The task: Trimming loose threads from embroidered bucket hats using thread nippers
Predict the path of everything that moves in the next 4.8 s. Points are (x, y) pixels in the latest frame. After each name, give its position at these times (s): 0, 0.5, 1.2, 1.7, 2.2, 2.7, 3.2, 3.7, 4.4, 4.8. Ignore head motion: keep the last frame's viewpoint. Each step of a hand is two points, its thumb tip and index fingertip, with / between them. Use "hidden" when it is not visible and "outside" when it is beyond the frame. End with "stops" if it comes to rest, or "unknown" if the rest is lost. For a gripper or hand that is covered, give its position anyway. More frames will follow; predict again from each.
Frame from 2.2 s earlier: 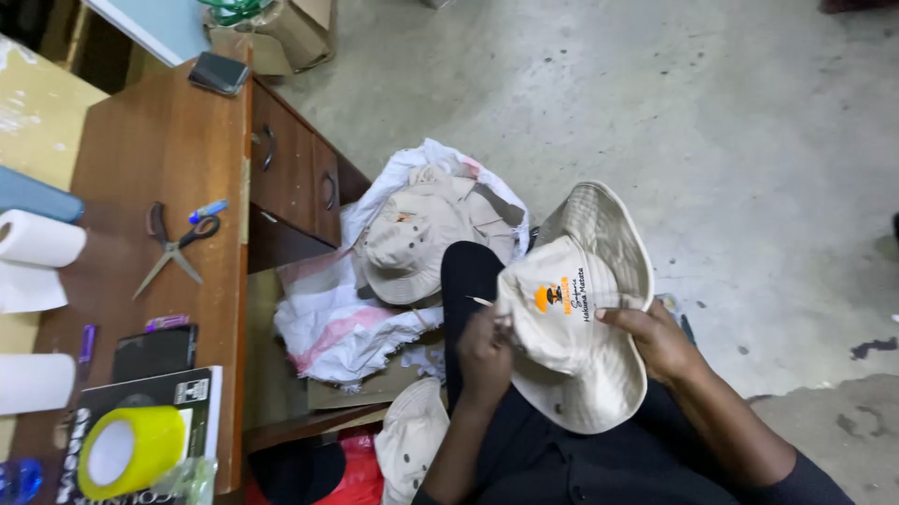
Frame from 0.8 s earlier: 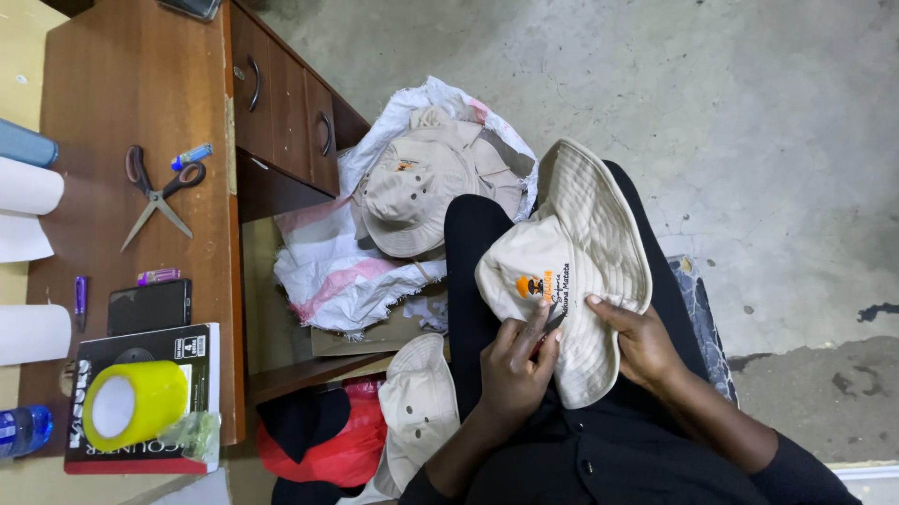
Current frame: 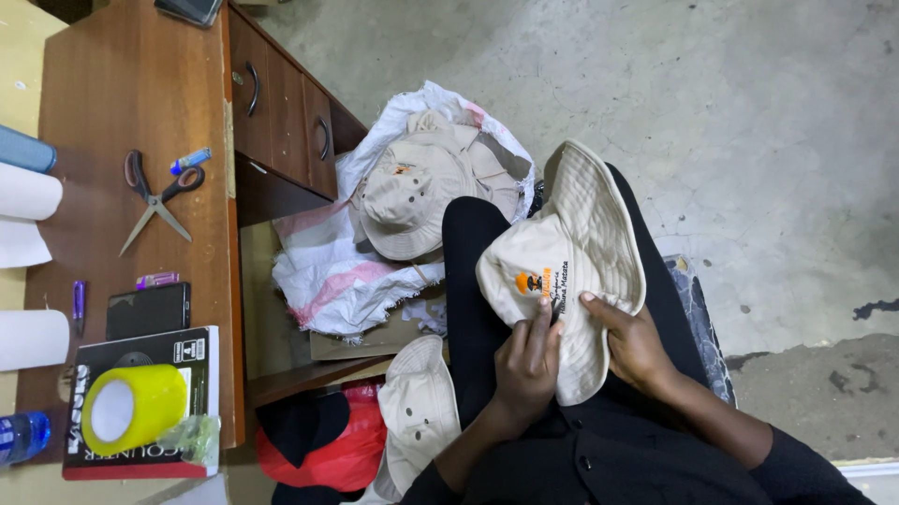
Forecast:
small thread nippers: (552, 316) (553, 316) (546, 319) (527, 311) (544, 313) (542, 313) (543, 319) (512, 331) (529, 312) (528, 310)
left hand: (560, 326)/(544, 302) (560, 325)/(548, 299) (550, 329)/(542, 298) (528, 326)/(519, 292) (547, 323)/(540, 292) (546, 323)/(541, 296) (546, 330)/(539, 301) (507, 334)/(515, 305) (537, 324)/(525, 298) (534, 323)/(530, 299)
right hand: (585, 297)/(575, 278) (582, 290)/(583, 280) (589, 300)/(585, 288) (578, 295)/(564, 287) (578, 314)/(560, 300) (590, 304)/(572, 300) (576, 309)/(557, 304) (572, 306)/(554, 302) (577, 311)/(554, 300) (591, 317)/(569, 306)

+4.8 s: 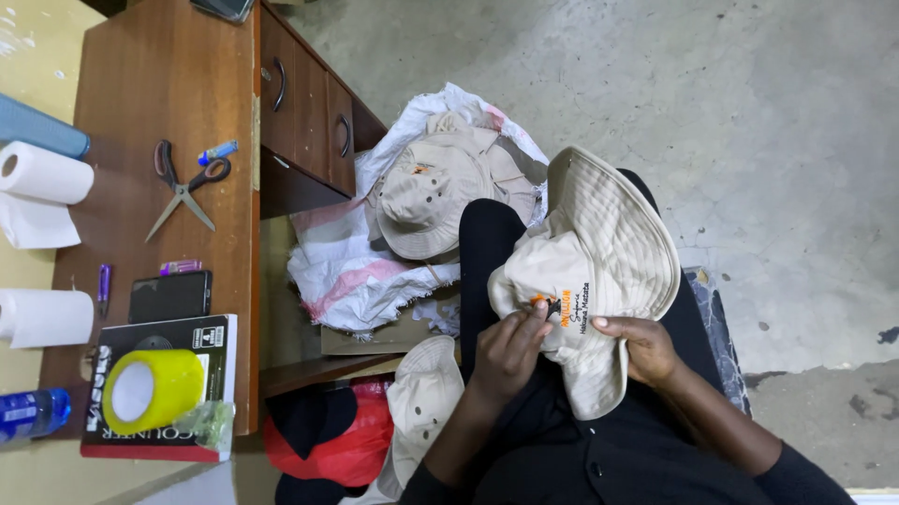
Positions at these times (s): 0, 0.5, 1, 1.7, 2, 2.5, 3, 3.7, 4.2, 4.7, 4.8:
left hand: (551, 325)/(549, 301) (548, 321)/(543, 293) (544, 321)/(541, 291) (539, 313)/(546, 294) (541, 315)/(540, 292) (541, 309)/(544, 292) (543, 320)/(537, 293) (541, 318)/(535, 296) (540, 317)/(528, 291) (534, 320)/(545, 301) (541, 327)/(549, 307)
right hand: (606, 324)/(584, 311) (598, 312)/(569, 296) (593, 310)/(567, 302) (591, 308)/(564, 305) (591, 311)/(563, 305) (593, 310)/(566, 306) (595, 310)/(567, 303) (592, 315)/(566, 307) (601, 296)/(578, 295) (577, 302)/(565, 285) (573, 313)/(561, 290)

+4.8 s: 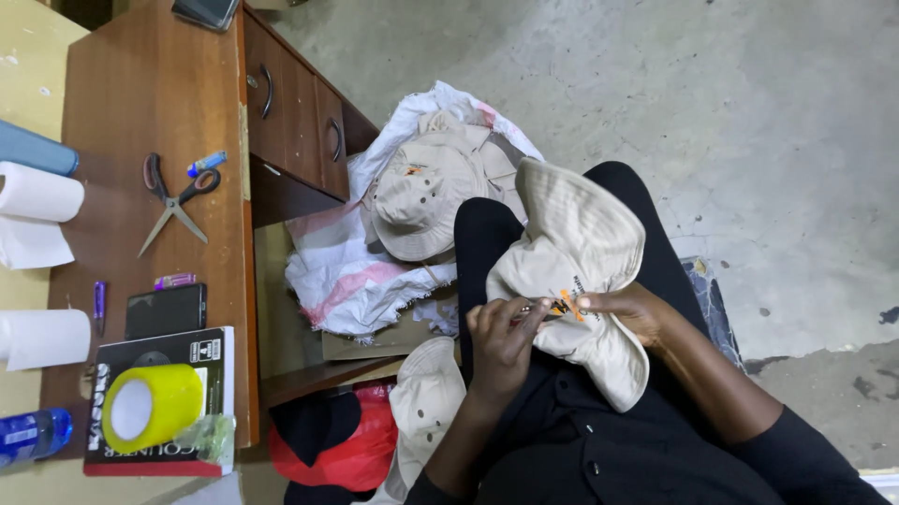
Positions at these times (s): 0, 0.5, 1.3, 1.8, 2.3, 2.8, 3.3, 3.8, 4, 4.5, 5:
right hand: (573, 308)/(560, 286) (584, 288)/(565, 285) (581, 301)/(570, 284) (581, 304)/(565, 290) (578, 310)/(565, 292) (577, 308)/(565, 291) (575, 307)/(567, 293) (579, 306)/(570, 287) (579, 310)/(569, 290) (572, 308)/(567, 282) (571, 306)/(564, 282)

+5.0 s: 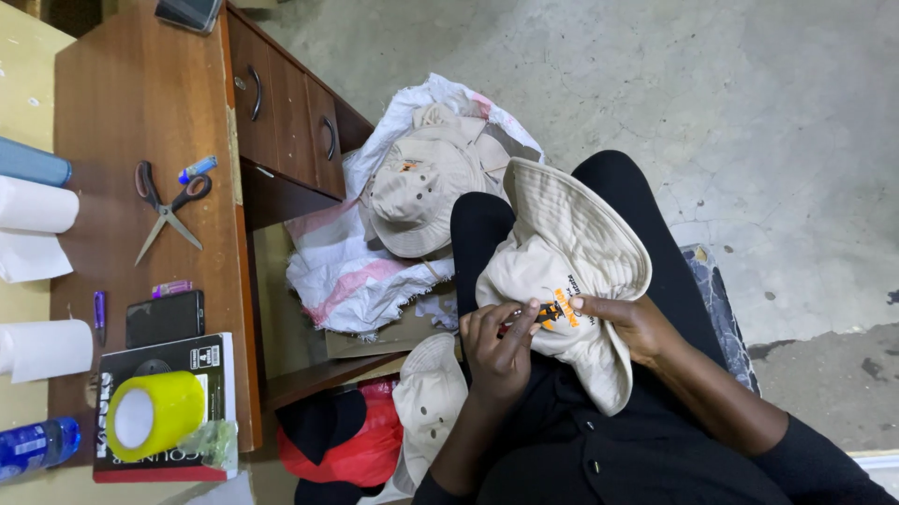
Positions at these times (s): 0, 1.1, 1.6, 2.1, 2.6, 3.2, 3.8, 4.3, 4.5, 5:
small thread nippers: (523, 317) (517, 318) (517, 318) (533, 328) (532, 323) (536, 322) (548, 317) (547, 311) (547, 311) (540, 314)
right hand: (563, 305)/(556, 281) (557, 310)/(551, 284) (560, 316)/(554, 292) (582, 295)/(563, 290) (579, 294)/(560, 288) (577, 293)/(564, 286) (576, 293)/(564, 284) (572, 296)/(561, 284) (573, 298)/(564, 285) (572, 303)/(563, 285)

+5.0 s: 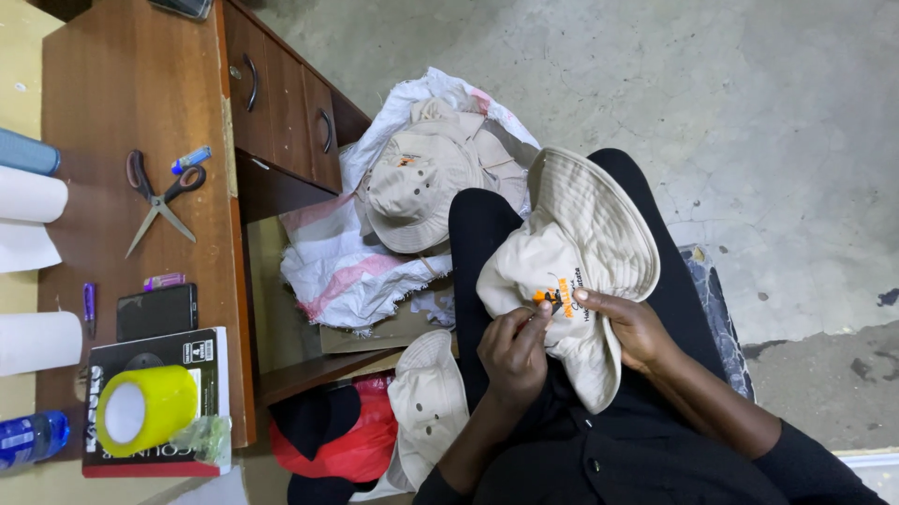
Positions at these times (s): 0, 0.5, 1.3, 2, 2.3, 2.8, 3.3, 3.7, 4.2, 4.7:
right hand: (572, 303)/(563, 285) (583, 291)/(561, 291) (586, 292)/(560, 289) (581, 290)/(558, 292) (583, 289)/(562, 291) (583, 289)/(562, 290) (582, 293)/(560, 295) (582, 289)/(560, 292) (583, 295)/(565, 286) (582, 287)/(562, 290)

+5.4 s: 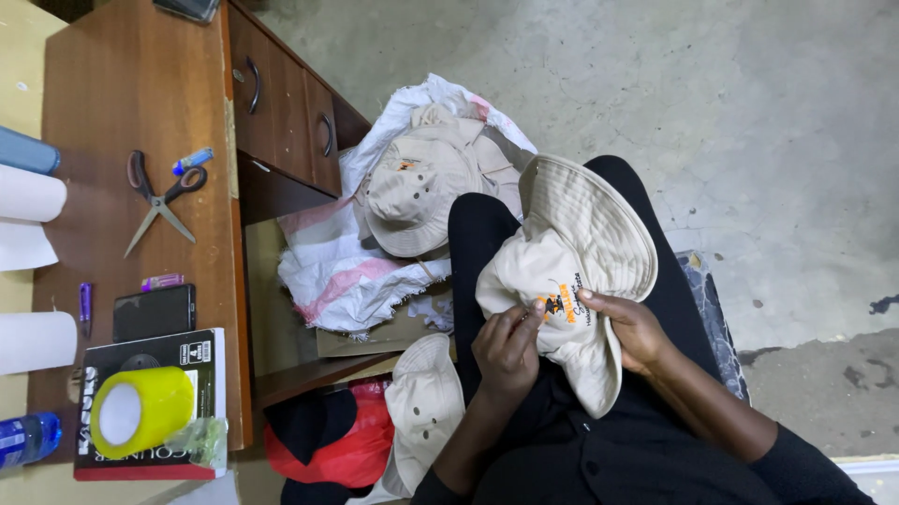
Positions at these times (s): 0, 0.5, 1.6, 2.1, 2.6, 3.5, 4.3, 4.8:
small thread nippers: (535, 314) hidden hidden (535, 303) (542, 304) (543, 301) stops
left hand: (539, 316)/(545, 303) (553, 440)/(600, 438) (551, 374)/(572, 347) (534, 312)/(526, 271) (545, 312)/(542, 281) (541, 310)/(546, 287) (538, 307)/(540, 282) (540, 305)/(538, 278)
right hand: (582, 292)/(561, 296) (586, 283)/(555, 282) (583, 295)/(570, 275) (568, 295)/(564, 272) (574, 298)/(571, 284) (570, 301)/(564, 289) (567, 307)/(562, 287) (569, 299)/(564, 285)

